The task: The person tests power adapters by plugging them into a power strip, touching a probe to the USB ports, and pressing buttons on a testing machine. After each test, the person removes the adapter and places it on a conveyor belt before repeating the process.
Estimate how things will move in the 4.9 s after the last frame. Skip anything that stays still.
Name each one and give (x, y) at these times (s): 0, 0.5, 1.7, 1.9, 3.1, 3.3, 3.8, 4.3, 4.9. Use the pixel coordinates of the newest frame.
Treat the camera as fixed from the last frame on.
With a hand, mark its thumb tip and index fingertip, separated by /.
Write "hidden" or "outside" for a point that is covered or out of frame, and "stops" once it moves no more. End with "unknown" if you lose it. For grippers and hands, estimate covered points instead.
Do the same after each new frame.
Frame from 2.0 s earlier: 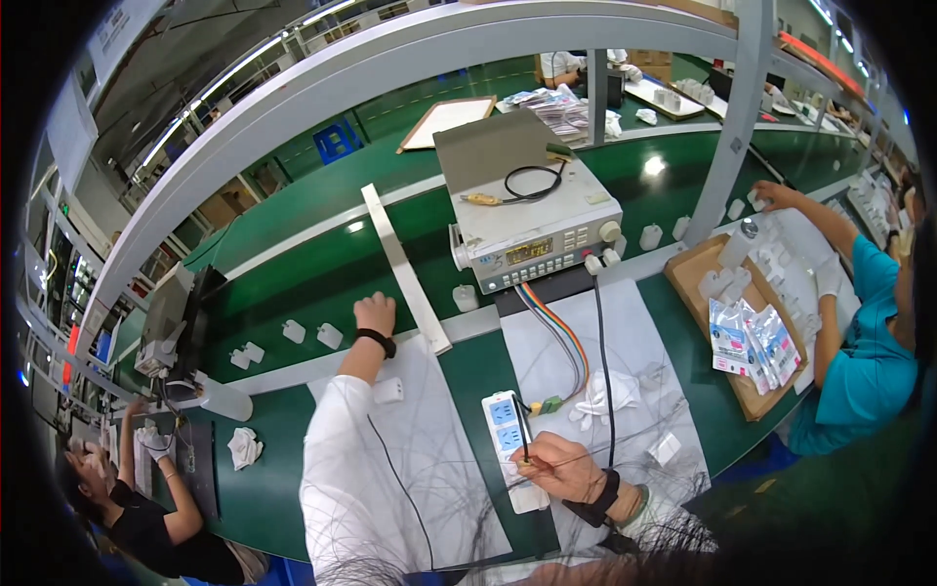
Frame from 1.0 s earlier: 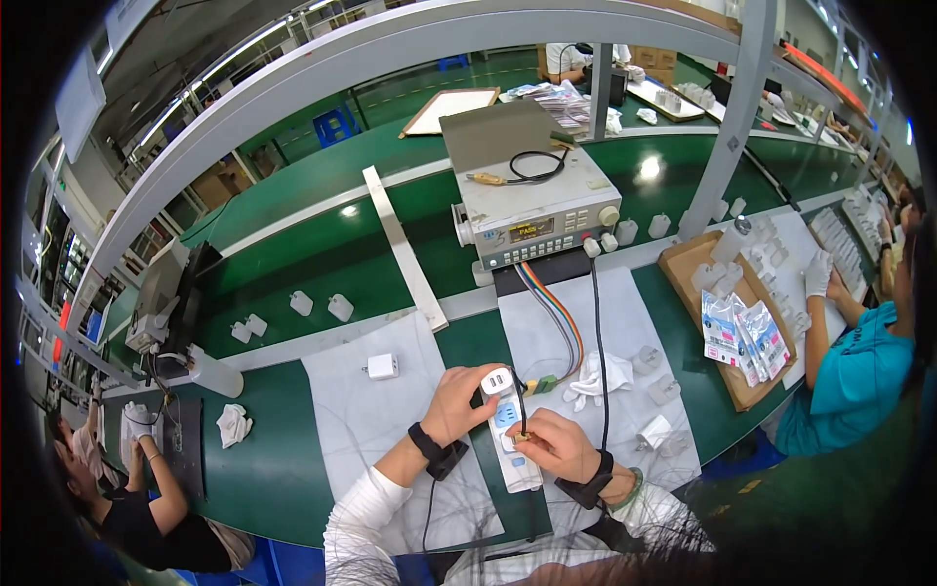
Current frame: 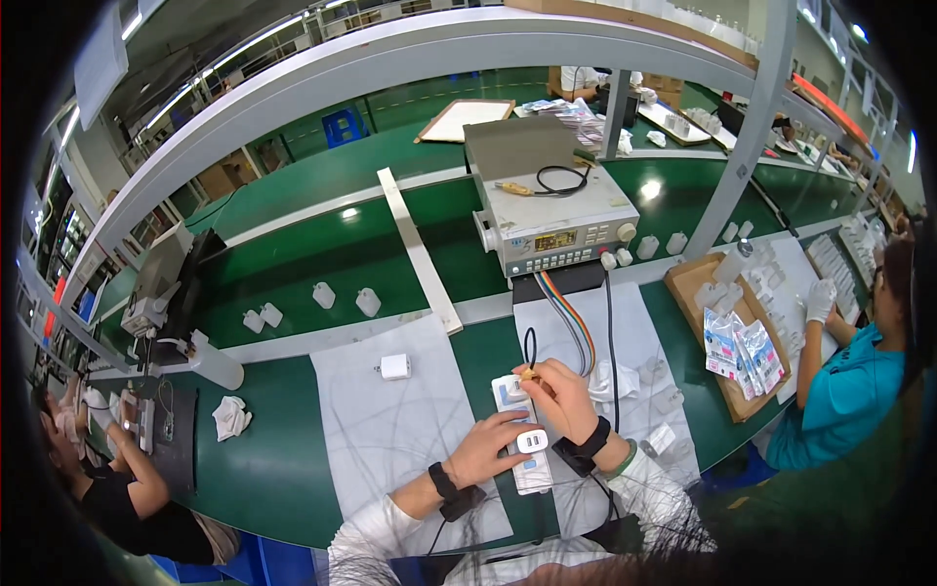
yellow-tipped test probe with black cable: (529, 375) (518, 382) (508, 381) (513, 384) (538, 438) (536, 441) stops
white USB power adapter: (531, 441) (477, 280) (509, 282) (509, 282) hidden hidden hidden hidden hidden
white USB power adapter: (509, 390) (509, 390) (509, 390) (509, 390) (483, 331) (486, 275) (507, 278) stops
white USB power adapter: (367, 302) (367, 302) (544, 436) (548, 442) (527, 443) stops
white USB power adapter: (324, 296) (324, 296) (324, 296) (324, 296) (324, 296) (324, 296) (371, 276) (507, 365) (513, 388)
left hand: (527, 458)/(537, 429) (469, 292)/(472, 267) (518, 454)/(516, 423) (517, 458)/(525, 430) (491, 351)/(480, 314) (475, 286)/(478, 261) (388, 286)/(383, 286) (494, 382)/(493, 353) (508, 435)/(508, 402)
right hand: (527, 385)/(521, 373) (517, 390)/(510, 373) (512, 394)/(507, 372) (514, 396)/(508, 374) (533, 447)/(531, 432) stops

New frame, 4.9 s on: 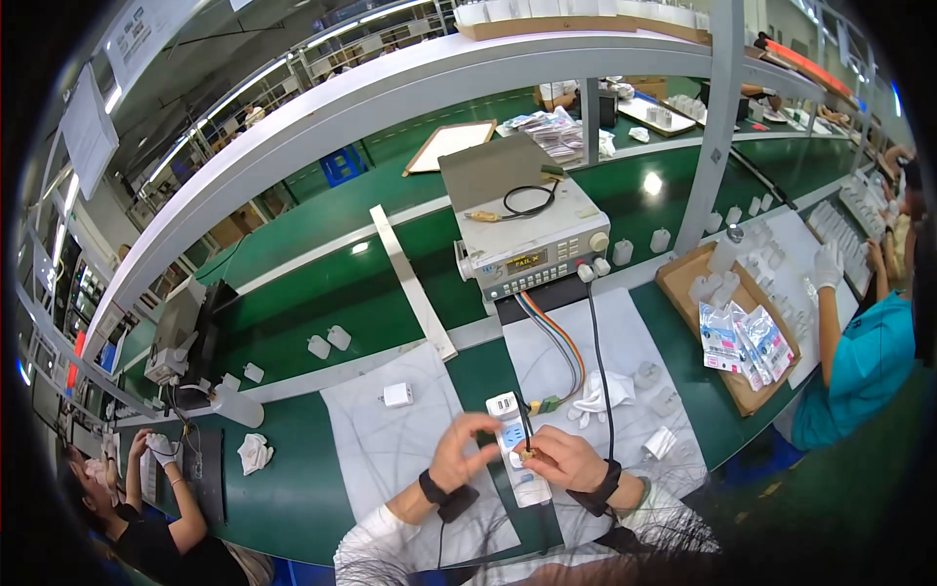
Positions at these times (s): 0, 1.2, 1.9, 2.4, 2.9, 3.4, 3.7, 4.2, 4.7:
yellow-tipped test probe with black cable: (527, 454) (534, 457) (532, 453) (535, 454) (535, 453) (539, 413) (539, 422) (516, 396) (516, 397)
white USB power adapter: (518, 457) (521, 460) (522, 458) (522, 457) (522, 457) (528, 456) (528, 456) (492, 439) hidden
left hand: (506, 451)/(503, 419) (529, 475)/(531, 443) unknown
right hand: (525, 466)/(524, 449) (531, 465)/(531, 449) (528, 465)/(528, 445) (529, 465)/(531, 447) (530, 464)/(530, 447) (533, 430)/(537, 423) (537, 434)/(535, 427) (511, 405)/(508, 393) (516, 406)/(514, 393)

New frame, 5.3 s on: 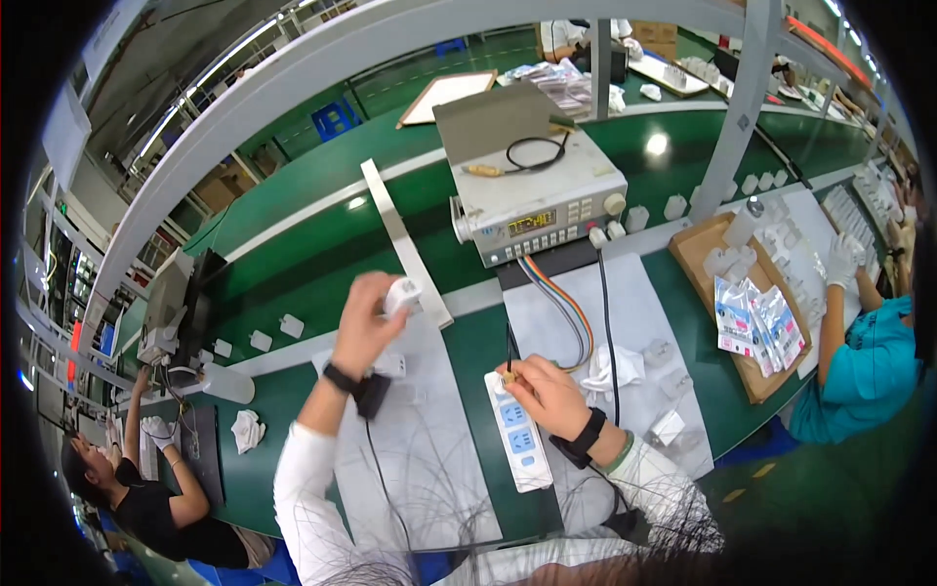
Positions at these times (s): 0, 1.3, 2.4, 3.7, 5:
yellow-tipped test probe with black cable: (509, 377) (537, 437) (527, 445) (527, 437) (508, 377)
white USB power adapter: (501, 384) (505, 382) (461, 267) (461, 267) hidden
white USB power adapter: (401, 296) (520, 443) (520, 443) (505, 456) (439, 282)
white USB power adapter: (292, 333) (292, 333) (385, 273) (494, 389) (494, 389)
left hand: (402, 308)/(397, 280) (511, 398)/(507, 369) (400, 276)/(397, 266) (511, 444)/(511, 405) (457, 277)/(456, 267)
right hand: (512, 390)/(509, 372) (533, 446)/(527, 431) (523, 454)/(523, 436) (523, 447)/(524, 429) (507, 388)/(507, 372)

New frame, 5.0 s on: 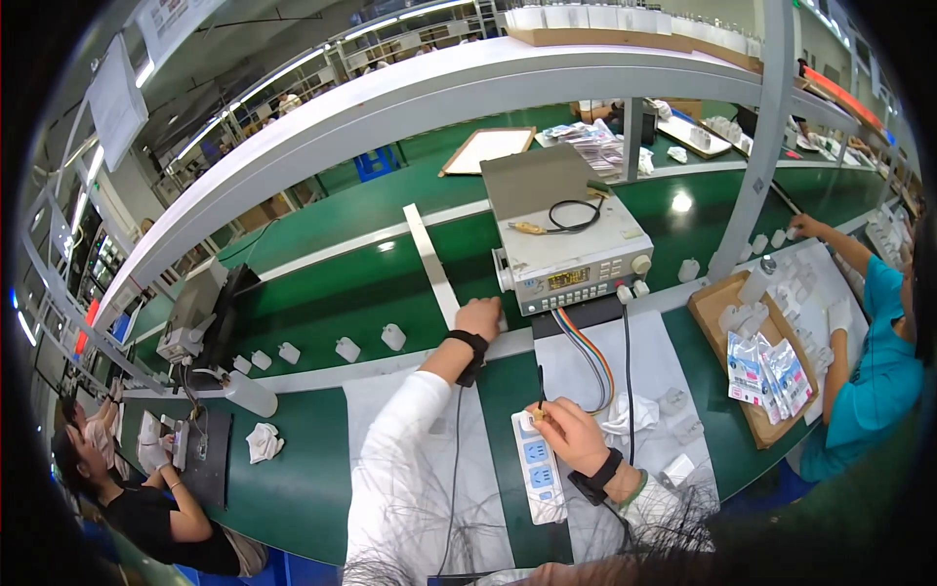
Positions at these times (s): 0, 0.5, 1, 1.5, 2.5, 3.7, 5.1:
yellow-tipped test probe with black cable: (537, 415) (530, 415) (536, 413) (536, 412) (552, 474) (552, 477) (546, 410)
white USB power adapter: (498, 318) (519, 323) (519, 323) (519, 323) hidden hidden hidden
white USB power adapter: (392, 337) (380, 328) (531, 461) (542, 475) stops
white USB power adapter: (347, 349) (347, 349) (347, 349) (347, 349) (347, 349) (426, 328) (530, 422)
left hand: (494, 321)/(493, 311) (391, 338)/(391, 329) (529, 480)/(530, 451) (526, 445)/(523, 416) (535, 433)/(533, 406) (420, 342)/(424, 325) (544, 488)/(547, 463)
right hand: (536, 425)/(536, 410) (529, 426)/(530, 412) (533, 424)/(535, 407) (536, 422)/(538, 406) (552, 479)/(550, 465) (547, 485)/(545, 468) (542, 423)/(539, 407)

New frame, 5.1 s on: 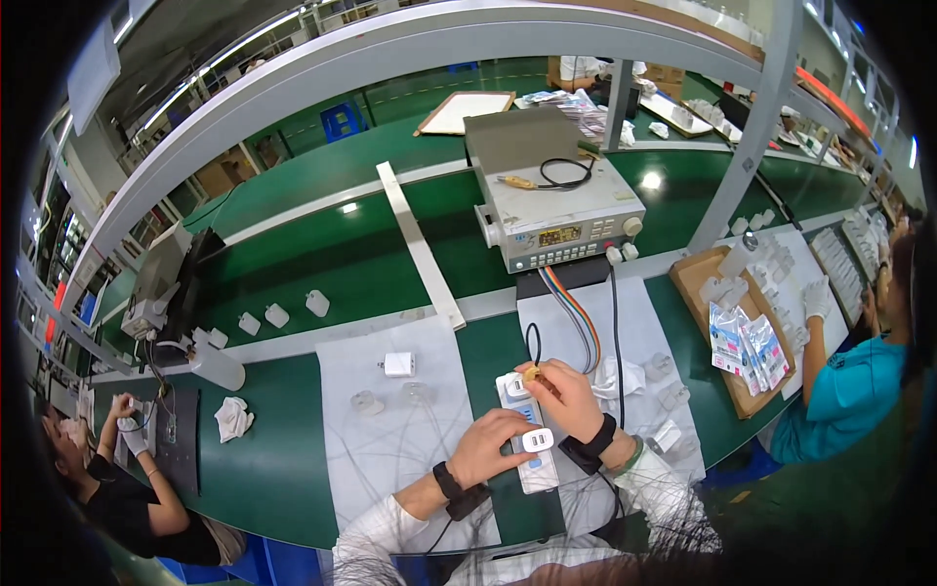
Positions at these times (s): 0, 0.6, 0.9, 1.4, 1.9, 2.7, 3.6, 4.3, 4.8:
yellow-tipped test probe with black cable: (531, 374) (524, 378) (526, 381) (525, 378) (517, 376) (531, 367) (536, 436) (533, 446) (536, 438)
white USB power adapter: (537, 439) (470, 272) (501, 276) (501, 276) (501, 276) (501, 276) hidden hidden hidden
white USB power adapter: (515, 388) (515, 388) (515, 388) (515, 388) (515, 388) (525, 385) (469, 270) (523, 265) (523, 265)
white USB power adapter: (316, 303) (316, 303) (316, 303) (386, 284) (537, 435) (532, 443) stops
white USB power adapter: (277, 315) (277, 315) (277, 315) (277, 315) (277, 315) (277, 315) (277, 315) (312, 299) (521, 378)
left hand: (529, 456)/(531, 429) (459, 285)/(459, 264) (406, 268)/(411, 260) (381, 302)/(382, 277) (530, 453)/(522, 423) (519, 394)/(513, 365) (454, 277)/(460, 257) (320, 300)/(316, 295) (499, 392)/(501, 353)
right hand: (527, 387)/(524, 370) (523, 389)/(517, 370) (527, 393)/(520, 374) (527, 391)/(522, 369) (521, 387)/(515, 366) (525, 376)/(526, 360) (531, 448)/(528, 434) (525, 454)/(521, 439) (533, 448)/(528, 433)

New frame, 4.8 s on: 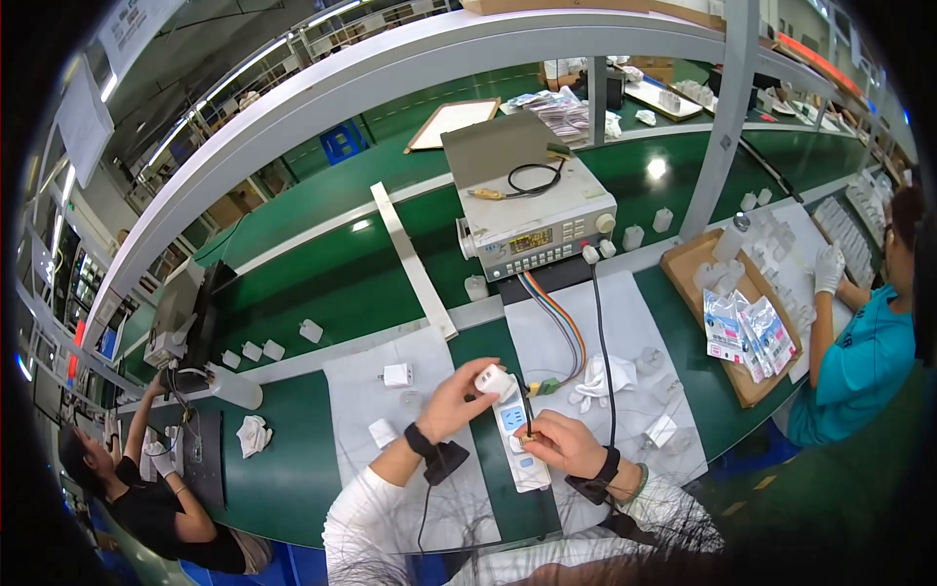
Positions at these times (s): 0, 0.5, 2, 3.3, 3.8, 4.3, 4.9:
yellow-tipped test probe with black cable: (529, 438) (530, 439) (514, 380) (510, 376) (528, 389) (534, 438) (535, 444)
white USB power adapter: (518, 442) (518, 442) (458, 277) (484, 279) (484, 279) hidden hidden
white USB power adapter: (493, 382) (503, 383) (503, 388) (503, 388) (507, 385) (484, 365) (470, 292)
white USB power adapter: (310, 331) (310, 331) (310, 331) (310, 331) (310, 331) (310, 331) (380, 303)
left hand: (492, 396)/(492, 358) (501, 401)/(512, 363) (460, 286)/(457, 266) (517, 451)/(520, 423) (510, 403)/(507, 377) (490, 379)/(484, 346) (422, 288)/(423, 283)
right hand: (526, 448)/(521, 434) (526, 448)/(523, 432) (512, 389)/(512, 377) (509, 385)/(510, 371) (523, 399)/(522, 390) (530, 445)/(528, 430) (532, 451)/(530, 435)

